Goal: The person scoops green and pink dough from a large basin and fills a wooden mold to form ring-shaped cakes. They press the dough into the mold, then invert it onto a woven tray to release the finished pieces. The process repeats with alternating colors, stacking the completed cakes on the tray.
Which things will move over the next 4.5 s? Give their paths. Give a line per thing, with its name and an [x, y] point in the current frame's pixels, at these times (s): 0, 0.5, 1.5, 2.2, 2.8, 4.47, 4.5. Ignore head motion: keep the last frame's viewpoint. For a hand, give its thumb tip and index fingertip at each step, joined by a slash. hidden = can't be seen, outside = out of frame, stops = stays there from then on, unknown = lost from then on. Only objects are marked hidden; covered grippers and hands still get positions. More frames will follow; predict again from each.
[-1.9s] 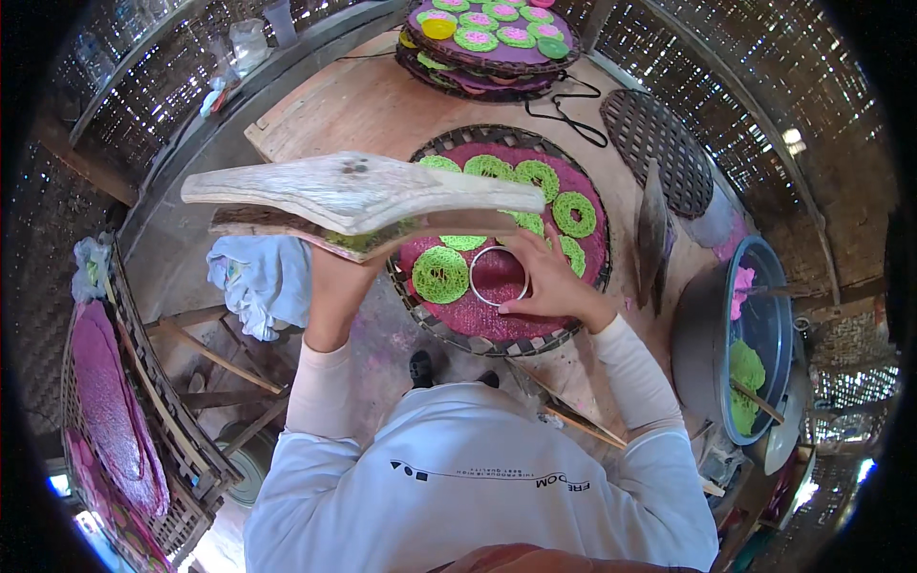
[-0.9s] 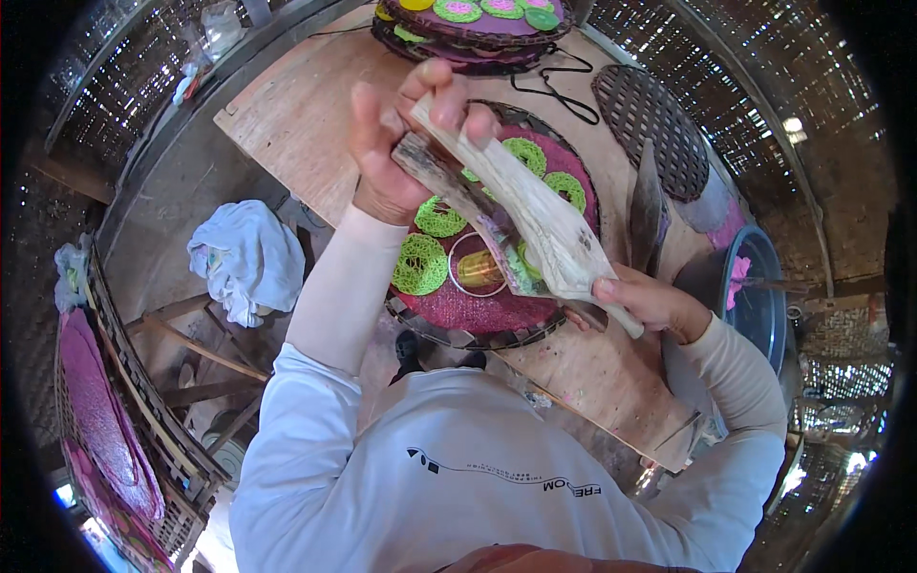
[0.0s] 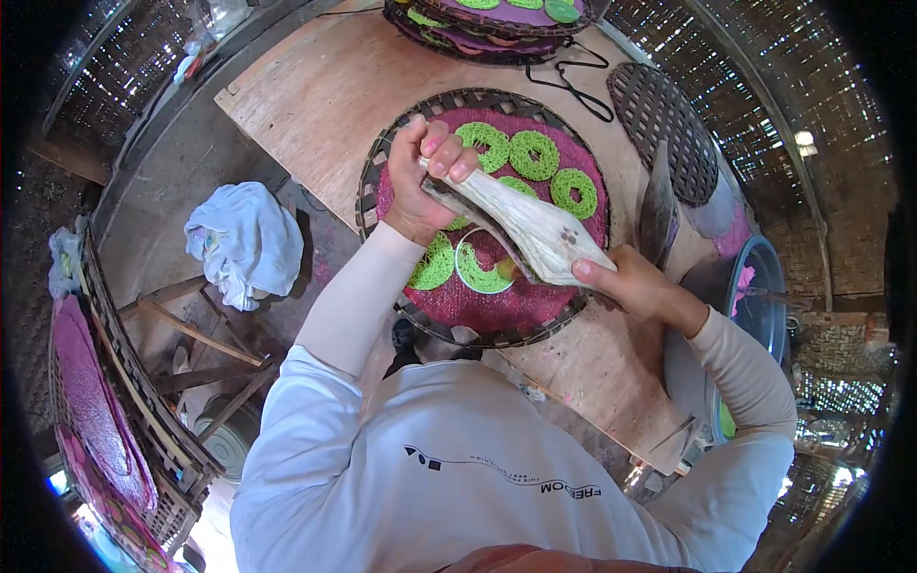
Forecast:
pale wooden press plunger: [545, 241] [499, 237] [342, 194] [324, 218] [373, 196] [756, 284] [747, 254]
wooden press base with brass barrel: [507, 258] [468, 262] [357, 253] [348, 268] [391, 252] [622, 402] [594, 407]
white ring mold: [486, 262] [486, 262] [485, 258] [537, 271] [532, 295] hidden hidden
left hand: [418, 116]/[420, 154] [373, 115]/[370, 154] [383, 224]/[363, 193] [370, 243]/[354, 220] [417, 228]/[395, 197] [680, 350]/[703, 293] [671, 332]/[689, 269]
right hand: [574, 268]/[590, 293] [528, 272]/[559, 285] [494, 298]/[483, 227] [545, 312]/[551, 213] [521, 315]/[560, 253] [723, 316]/[714, 303] [730, 327]/[729, 315]

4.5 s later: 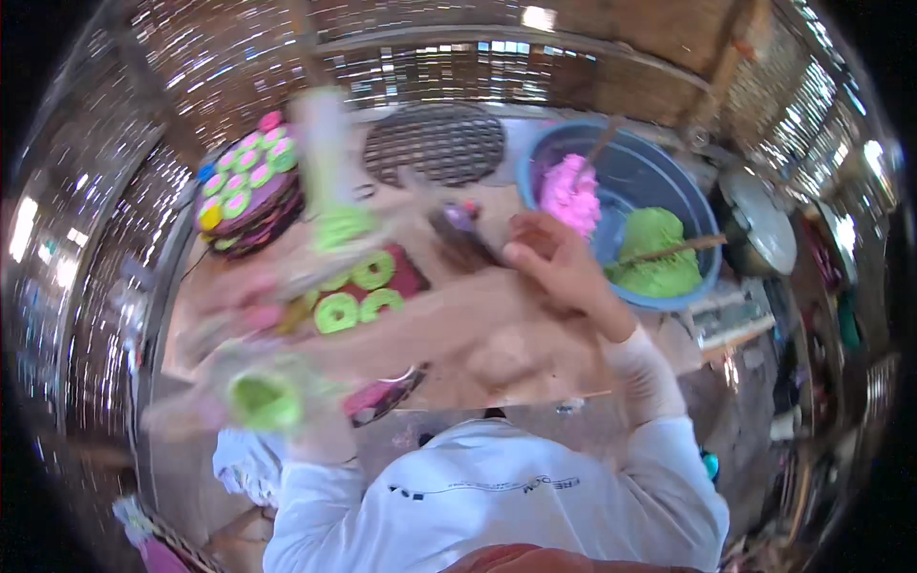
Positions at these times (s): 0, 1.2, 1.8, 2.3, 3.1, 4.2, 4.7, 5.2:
pale wooden press plunger: [341, 232] [394, 200] [430, 191] [477, 169] [399, 164] [498, 309] [439, 275] [384, 306]
wooden press base with brass barrel: [266, 394] [378, 299] [415, 263] [506, 227] [449, 203] [361, 234] [362, 335] [353, 337]
wooden spatula with green dough: [673, 251] [658, 230] [683, 283] [644, 248] [544, 226] [694, 275] stops
left hand: [300, 331]/[285, 295] [366, 246]/[341, 223] [417, 216]/[388, 207] [511, 225]/[494, 204] [468, 196]/[432, 177] [356, 220]/[363, 194] [414, 358]/[393, 323] [359, 354]/[336, 332]
right hand: [523, 240]/[523, 231] [648, 247]/[645, 243] [657, 301]/[658, 299] [684, 254]/[676, 251] [573, 258]/[574, 246] [539, 265]/[472, 296] [435, 356]/[436, 218] [426, 373]/[396, 375]

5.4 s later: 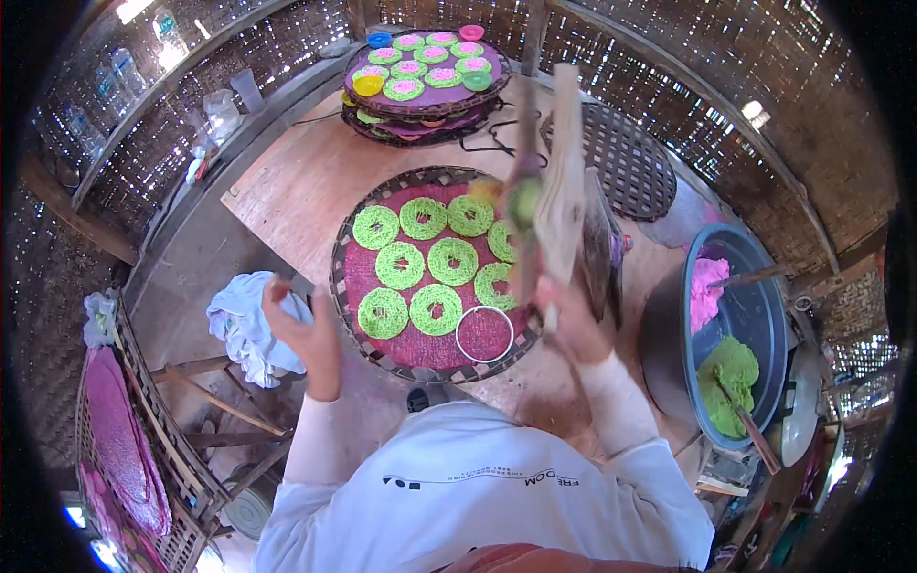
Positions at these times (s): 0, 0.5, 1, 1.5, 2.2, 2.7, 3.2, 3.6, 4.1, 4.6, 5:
pale wooden press plunger: [562, 201] [587, 163] [585, 245] [386, 297] [411, 314] [403, 305] [405, 312] [418, 262] [233, 233] [263, 169] [288, 157]
wooden press base with brass barrel: [520, 201] [554, 164] [536, 248] [367, 323] [397, 337] [390, 324] [403, 342] [392, 289] [248, 258] [272, 190] [288, 177]
white ring mold: [484, 334] [484, 334] [484, 334] [484, 334] [484, 334] [484, 334] [484, 334] [484, 334] [412, 338] [600, 356] [603, 369]
left hand: [326, 296]/[295, 286] [333, 317]/[327, 304] [337, 210]/[319, 179] [233, 258]/[262, 214] [290, 263]/[302, 274] [286, 248]/[295, 269] [295, 258]/[308, 270] [418, 310]/[408, 242] [268, 251]/[259, 245] [284, 192]/[283, 196] [299, 182]/[288, 181]
right hand: [538, 282]/[524, 259] [562, 217]/[548, 213] [566, 347]/[554, 303] [464, 292]/[457, 335] [464, 317]/[480, 344] [448, 314]/[493, 331] [447, 317]/[498, 347] [472, 278]/[468, 317] [412, 365]/[421, 297] [585, 372]/[631, 326] [600, 287]/[638, 275]

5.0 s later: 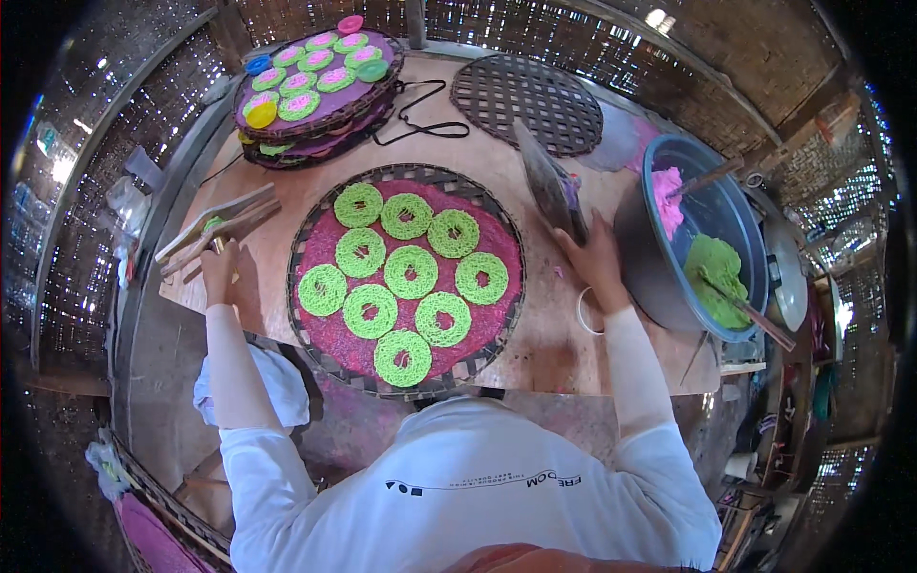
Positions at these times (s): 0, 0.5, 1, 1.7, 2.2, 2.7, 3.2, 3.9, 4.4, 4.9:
dark wooden press plunger: [545, 183] [454, 239] [394, 319] [390, 324] [444, 292] [428, 287] [516, 317] [771, 274] [653, 76] [669, 116]
dark wooden press base with red barrel: [570, 193] [424, 278] [395, 360] [384, 364] [433, 326] [421, 322] [452, 327] [598, 344] [610, 140] [652, 181]
wooden spatula with pink dough: [709, 178] [709, 178] [709, 178] [709, 178] [709, 178] [709, 178] [709, 178] [707, 182] [706, 186] [729, 230]
left hand: [232, 239]/[221, 242] [263, 203]/[292, 165] [260, 302]/[295, 316] [243, 306]/[279, 326] [320, 255]/[343, 279] [285, 258]/[332, 250] [486, 315]/[476, 280] [592, 379]/[603, 334] [629, 134]/[627, 117] [653, 152]/[643, 139]
right hand: [567, 236]/[600, 212] [512, 297]/[497, 292] [443, 305]/[484, 338] [439, 314]/[481, 327] [481, 284]/[520, 306] [468, 283]/[502, 301] [504, 164]/[500, 148] [832, 253]/[825, 245] [695, 182]/[699, 173] [698, 228]/[699, 230]

